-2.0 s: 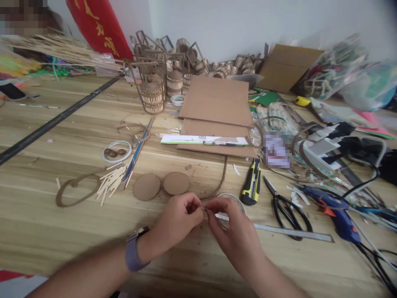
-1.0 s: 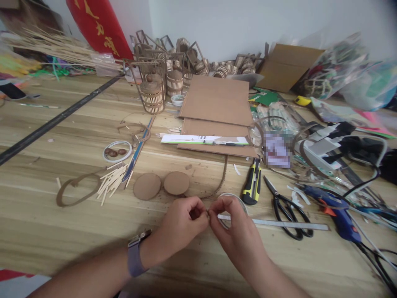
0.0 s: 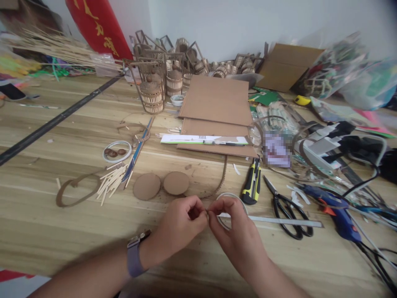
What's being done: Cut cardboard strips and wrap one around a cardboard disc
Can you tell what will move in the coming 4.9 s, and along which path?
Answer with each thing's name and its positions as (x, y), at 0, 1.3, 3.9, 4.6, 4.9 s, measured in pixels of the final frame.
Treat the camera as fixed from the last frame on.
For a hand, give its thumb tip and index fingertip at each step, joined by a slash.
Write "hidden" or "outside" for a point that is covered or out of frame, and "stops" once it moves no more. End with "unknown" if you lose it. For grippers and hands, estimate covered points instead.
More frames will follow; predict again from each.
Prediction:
long cardboard strip: (267, 219) (259, 220) (212, 183) (225, 199) (252, 219)
white tape backing strip: (267, 219) (215, 203) hidden hidden hidden
left hand: (204, 217)/(200, 221) (206, 203)/(209, 202) (170, 161)/(174, 165) (187, 174)/(186, 177) (199, 190)/(194, 187)
right hand: (214, 212)/(214, 212) (220, 199)/(221, 195) unknown

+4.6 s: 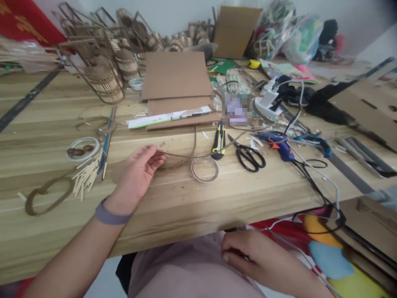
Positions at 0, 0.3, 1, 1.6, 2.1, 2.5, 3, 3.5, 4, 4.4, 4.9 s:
long cardboard strip: (195, 157) (214, 162) (224, 168) (257, 179) (242, 157) (243, 160) (244, 159) (241, 158) (240, 158) (240, 161) (232, 161)
cardboard disc: (123, 171) (123, 171) (124, 167) (138, 160) (167, 160) (173, 163) (175, 164) (176, 166) (176, 167) (178, 169) (181, 168)
cardboard disc: (154, 160) (154, 160) (154, 160) (154, 146) stops
thin white tape roll: (204, 169) (204, 169) (204, 169) (202, 156) (207, 138) stops
left hand: (157, 147)/(157, 149) (168, 155)/(165, 155) (137, 169)/(131, 161) (138, 162)/(141, 144) (169, 160)/(171, 156) (175, 164)/(180, 161) (176, 166)/(182, 163) (177, 167)/(183, 164) (178, 168)/(186, 166) (180, 170)/(188, 168) (183, 170)/(191, 167)
right hand: (227, 247)/(230, 261) (181, 167)/(182, 163) (186, 185)/(184, 188) (205, 180)/(204, 187) (195, 171)/(197, 175) (196, 171)/(196, 176) (196, 170)/(196, 175) (196, 169)/(196, 175) (196, 170)/(197, 175) (198, 169)/(196, 174) (198, 184)/(195, 188)

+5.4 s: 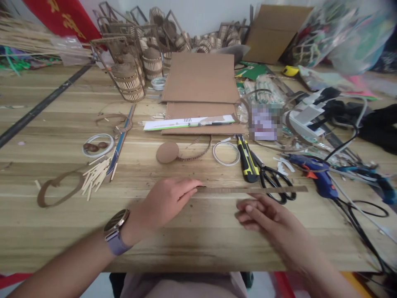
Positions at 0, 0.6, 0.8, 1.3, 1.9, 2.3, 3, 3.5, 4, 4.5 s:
long cardboard strip: (248, 190) (258, 185) (258, 184) (262, 182) (253, 174) (245, 173) (217, 158) (208, 166) (208, 171) (209, 173)
cardboard disc: (196, 188) (198, 187) (199, 187) (200, 186) (199, 186) (201, 186) (186, 153) (181, 157) (177, 168) (179, 173)
left hand: (195, 188)/(202, 187) (194, 189)/(202, 188) (194, 189)/(201, 189) (198, 185)/(204, 189) (199, 186)/(205, 191) (200, 186)/(208, 189) (183, 177)/(185, 156) (166, 160)/(173, 168) (181, 171)/(180, 170) (182, 177)/(185, 173)
right hand: (245, 202)/(240, 198) (247, 189)/(244, 187) (246, 187)/(242, 186) (244, 186)/(238, 184) (233, 182)/(229, 178) (225, 182)/(220, 179) (229, 154)/(226, 153) (218, 161)/(218, 160) (215, 168)/(213, 167) (210, 173)/(209, 172)

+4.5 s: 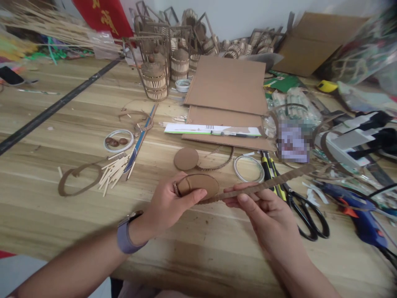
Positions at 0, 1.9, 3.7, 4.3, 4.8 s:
long cardboard strip: (236, 193) (220, 210) (213, 212) (215, 211) (220, 212)
cardboard disc: (200, 186) hidden (205, 210) (208, 207) (211, 209)
right hand: (238, 194)/(233, 190) (219, 210)/(216, 215) (218, 213)/(217, 219) (224, 211)/(227, 220) (230, 215)/(227, 199)

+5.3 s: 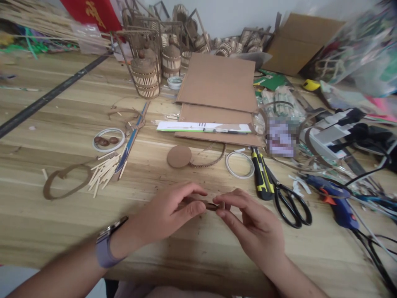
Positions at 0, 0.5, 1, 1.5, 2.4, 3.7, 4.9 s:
long cardboard strip: (212, 207) (209, 203) (203, 200) (199, 197) (204, 194) (205, 195) (211, 205)
cardboard disc: (208, 206) (207, 211) (204, 212) (200, 210) (203, 209) (193, 198) (195, 211)
left hand: (205, 204)/(208, 198) (203, 202)/(209, 200) (198, 195)/(203, 196) (194, 189)/(198, 194) (190, 188)/(193, 175) (198, 207)/(197, 167) (204, 220)/(207, 178)
right hand: (218, 209)/(214, 202) (216, 207)/(214, 205) (211, 207)/(204, 203) (208, 205)/(200, 199) (218, 201)/(213, 197) (205, 204)/(210, 199) (217, 200)/(216, 201)

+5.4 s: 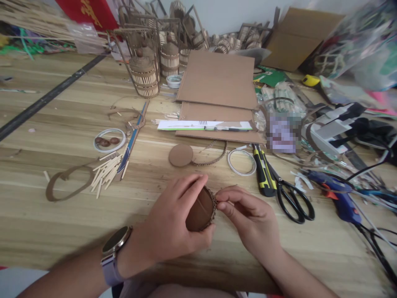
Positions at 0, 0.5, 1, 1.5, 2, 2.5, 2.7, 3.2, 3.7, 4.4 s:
long cardboard strip: (215, 205) (215, 209) (207, 190) (201, 195) (199, 194) (198, 196) (199, 195) (198, 195) (202, 195) (207, 196)
cardboard disc: (199, 209) (200, 212) (201, 209) (198, 215) (198, 216) (199, 217) (199, 218) (199, 218) (205, 217) (206, 215)
left hand: (205, 220)/(210, 177) (205, 221)/(210, 178) (205, 202)/(202, 184) (201, 202)/(198, 209) (205, 200)/(206, 202) (209, 202)/(207, 205) (209, 200)/(207, 203) (204, 199)/(205, 206) (208, 200)/(210, 200) (206, 194)/(208, 199)
right hand: (217, 202)/(216, 204) (218, 206)/(216, 206) (215, 201)/(209, 195) (212, 206)/(208, 211) (214, 204)/(205, 199) (215, 205)/(203, 198) (214, 203)/(202, 198) (215, 203)/(205, 198) (217, 199)/(210, 198) (218, 200)/(210, 198)

